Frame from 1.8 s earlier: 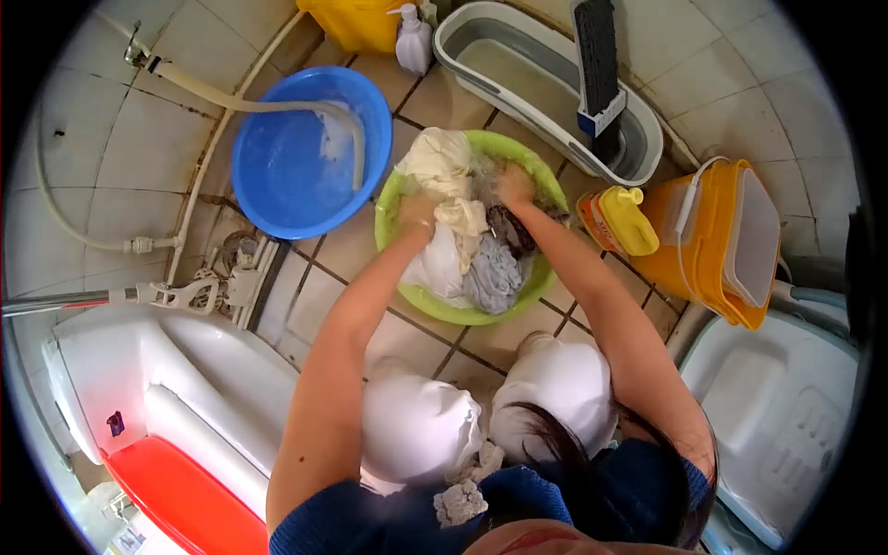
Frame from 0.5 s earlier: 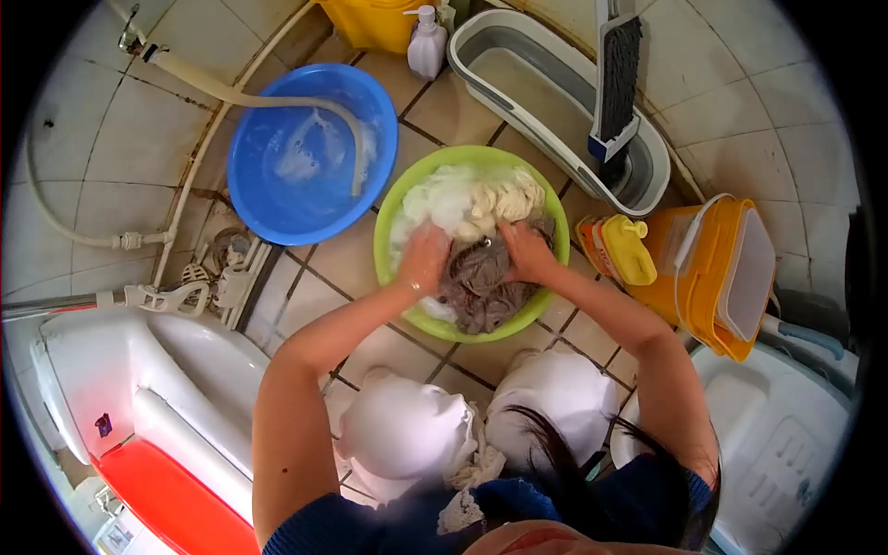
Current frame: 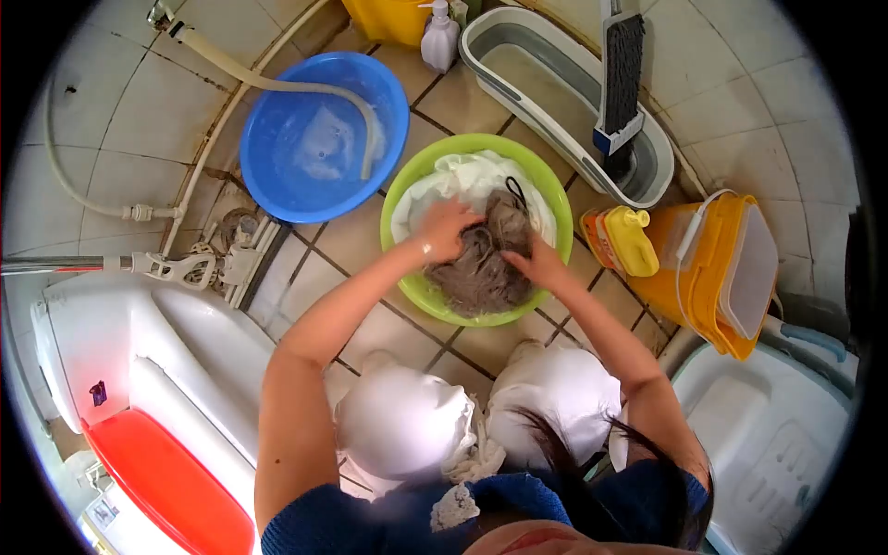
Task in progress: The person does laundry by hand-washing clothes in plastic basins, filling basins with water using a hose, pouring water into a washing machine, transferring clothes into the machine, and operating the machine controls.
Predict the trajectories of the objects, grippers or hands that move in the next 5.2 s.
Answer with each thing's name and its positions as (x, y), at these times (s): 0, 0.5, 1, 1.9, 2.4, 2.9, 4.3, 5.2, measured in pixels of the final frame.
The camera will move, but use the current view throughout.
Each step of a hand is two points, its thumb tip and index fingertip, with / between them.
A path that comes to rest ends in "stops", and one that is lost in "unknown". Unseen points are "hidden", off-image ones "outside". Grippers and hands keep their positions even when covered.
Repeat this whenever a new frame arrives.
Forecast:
left hand: (461, 250)/(473, 214) (445, 222)/(467, 201) (477, 260)/(455, 198) (446, 235)/(448, 199) (418, 233)/(457, 203) (454, 218)/(454, 212) unknown
right hand: (506, 258)/(522, 223) (487, 262)/(483, 245) (499, 223)/(485, 193) (465, 215)/(470, 185) (514, 258)/(502, 212) (503, 232)/(513, 219) unknown

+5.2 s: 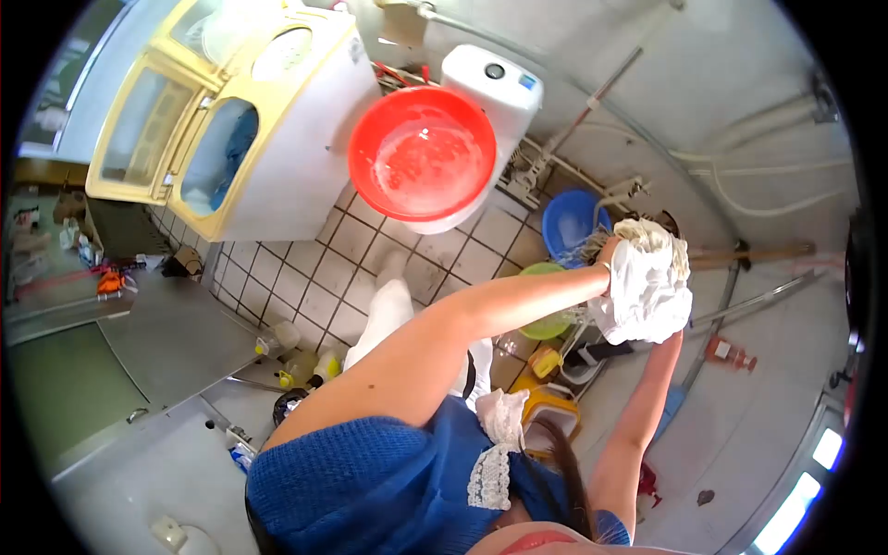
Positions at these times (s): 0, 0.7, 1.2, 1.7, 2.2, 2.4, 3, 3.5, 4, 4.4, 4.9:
bundle of wet clothes: (645, 280) (302, 3) (292, 44) (297, 74) (297, 74) (297, 74) (297, 74) hidden hidden hidden hidden
white perforated spinner cover disc: hidden (202, 41) (202, 41) (202, 41) (214, 48) (203, 38) (167, 28) (226, 49) (282, 61) (326, 83) (351, 87)
left hand: (650, 276)/(647, 262) (271, 3)/(278, 3) (274, 49)/(274, 54) (196, 39)/(199, 37) (199, 38)/(197, 36) (186, 31)/(184, 33) (125, 53)/(127, 53) (181, 65)/(182, 65) (214, 150)/(214, 145) (215, 190)/(216, 189) (214, 186)/(215, 186)
right hand: (651, 286)/(657, 273) (307, 8)/outside (286, 40)/(289, 32) (289, 36)/(294, 34) (297, 55)/(298, 65) (297, 55)/(298, 64) outside/(209, 5) (209, 55)/(214, 46) (261, 57)/(272, 54) (299, 88)/(308, 82) (315, 113)/(301, 100)

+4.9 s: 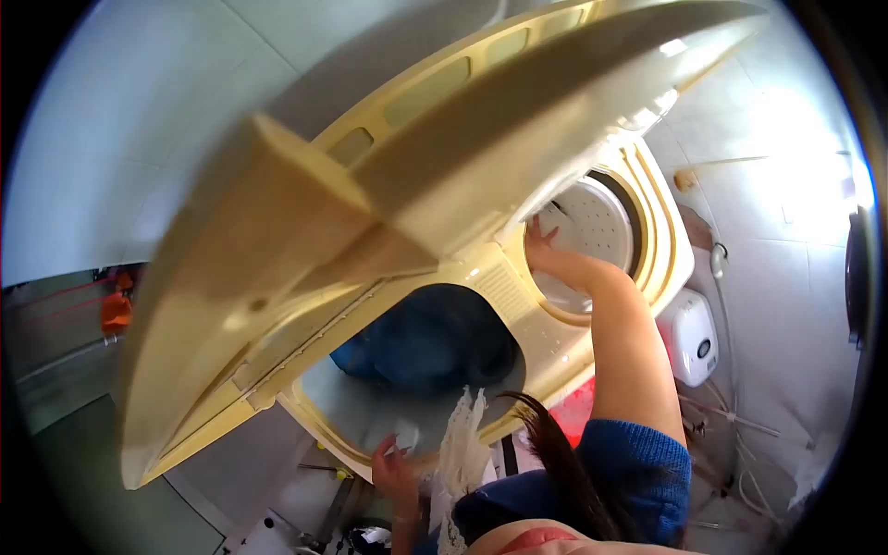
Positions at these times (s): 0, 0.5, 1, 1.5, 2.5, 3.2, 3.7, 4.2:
yellow and lilac outer spinner lid: (534, 125) (534, 125) (607, 254) (600, 249) stops
left hand: (397, 450)/(393, 441) (586, 470)/outside (639, 419)/(657, 400) (426, 460)/(412, 447) (349, 482)/(358, 475) (345, 468)/(354, 463) (347, 459)/(362, 454) (371, 486)/(377, 481)
right hand: (527, 275)/(509, 228) (567, 251)/(564, 226) (811, 215)/(804, 200) (529, 93)/(544, 107) (578, 539)/(573, 541) (591, 516)/(587, 512) (582, 512)/(577, 511) (578, 518)/(572, 518)

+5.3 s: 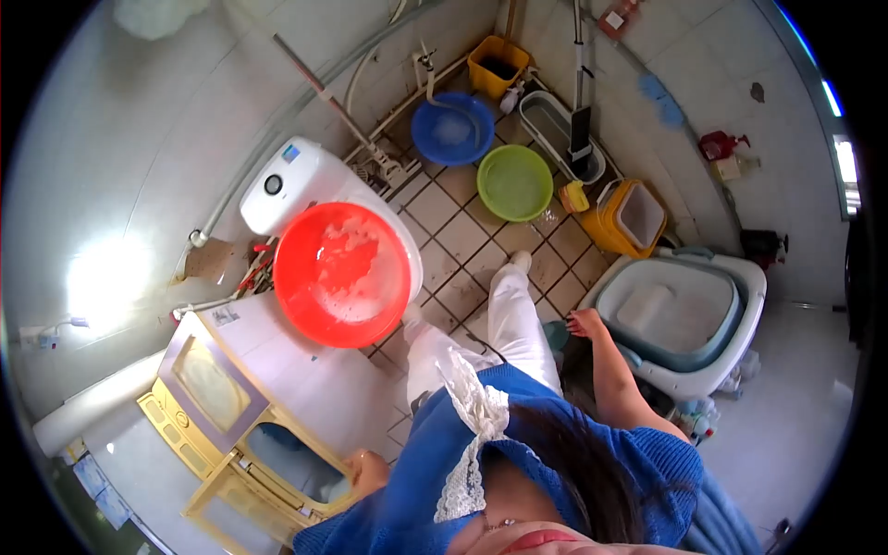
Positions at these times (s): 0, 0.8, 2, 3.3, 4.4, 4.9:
green plastic basin: (515, 183) (515, 183) (522, 199) (295, 471) (282, 456) (517, 149)
left hand: (344, 431)/(337, 449) (482, 179)/(479, 180) (498, 255)/(490, 269) (348, 514)/(354, 508) (343, 466)/(341, 454) (474, 192)/(472, 205)
right hand: (571, 310)/(567, 317) (561, 201)/(558, 210) (577, 142)/(566, 152) (212, 471)/(215, 459) (243, 472)/(218, 458) (596, 160)/(584, 159)

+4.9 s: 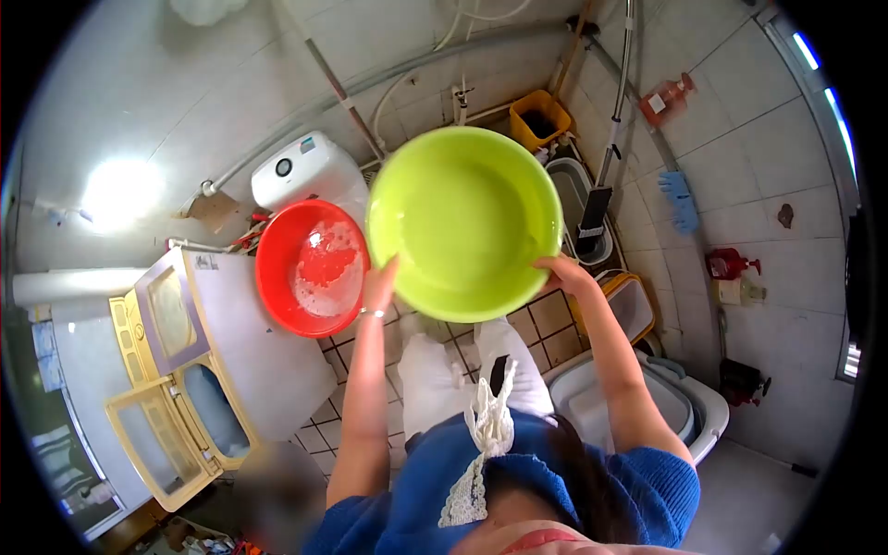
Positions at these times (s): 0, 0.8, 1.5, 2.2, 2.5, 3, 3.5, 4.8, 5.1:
green plastic basin: (465, 223) (552, 202) (526, 178) (494, 149) (496, 149) (492, 157) (528, 171) (612, 302) (612, 302)
beige water hose: hidden (469, 140) (473, 138) (456, 147) (451, 136) (450, 135) (456, 136) stops
left hand: (392, 257)/(395, 266) (491, 189)/(494, 185) (474, 173)/(472, 169) (490, 166)/(486, 161) (459, 153)/(455, 154) (466, 153)/(461, 149) (476, 185)/(471, 179) (473, 198)/(471, 187) (467, 213)/(467, 199)
right hand: (534, 260)/(528, 253) (570, 234)/(575, 230) (547, 191)/(551, 189) (517, 155)/(524, 143) (520, 161)/(516, 140) (514, 157)/(489, 151) (554, 189)/(550, 175) (500, 195)/(508, 195) (500, 187)/(506, 182)

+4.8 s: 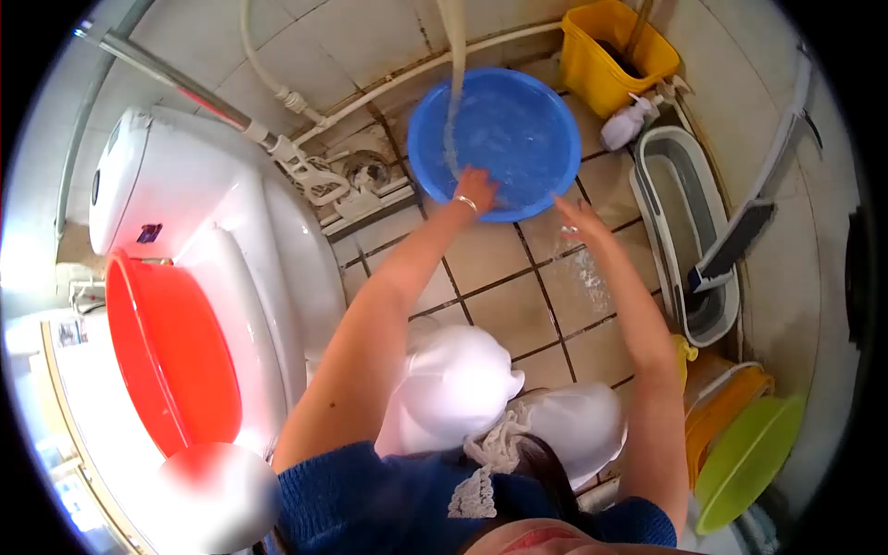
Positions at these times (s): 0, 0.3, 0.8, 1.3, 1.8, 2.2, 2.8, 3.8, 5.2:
blue plastic basin: (494, 144) (494, 146) (507, 188) (508, 250) (501, 268) (490, 283) (475, 304) (475, 304) (474, 350)
red plastic basin: (172, 354) (172, 354) (172, 354) (172, 354) (186, 356) (303, 385) (591, 283) (484, 140) (470, 148)
beige water hose: (457, 83) (457, 83) (457, 83) (457, 83) (457, 83) (457, 83) (457, 83) (405, 98) (429, 125)
left hand: (498, 207)/(492, 184) (485, 240)/(485, 209) (488, 279)/(498, 256) (478, 326)/(477, 325) (470, 342)/(469, 340) (459, 355)/(466, 351) (436, 341)/(443, 331) (513, 173)/(519, 158) (376, 341)/(366, 336)
right hand: (559, 202)/(571, 204) (552, 184)/(563, 175) (564, 234)/(576, 221) (427, 331)/(457, 327) (154, 332)/(163, 322) (277, 239)/(283, 243) (757, 214)/(746, 216) (555, 168)/(559, 162) (562, 334)/(567, 332)

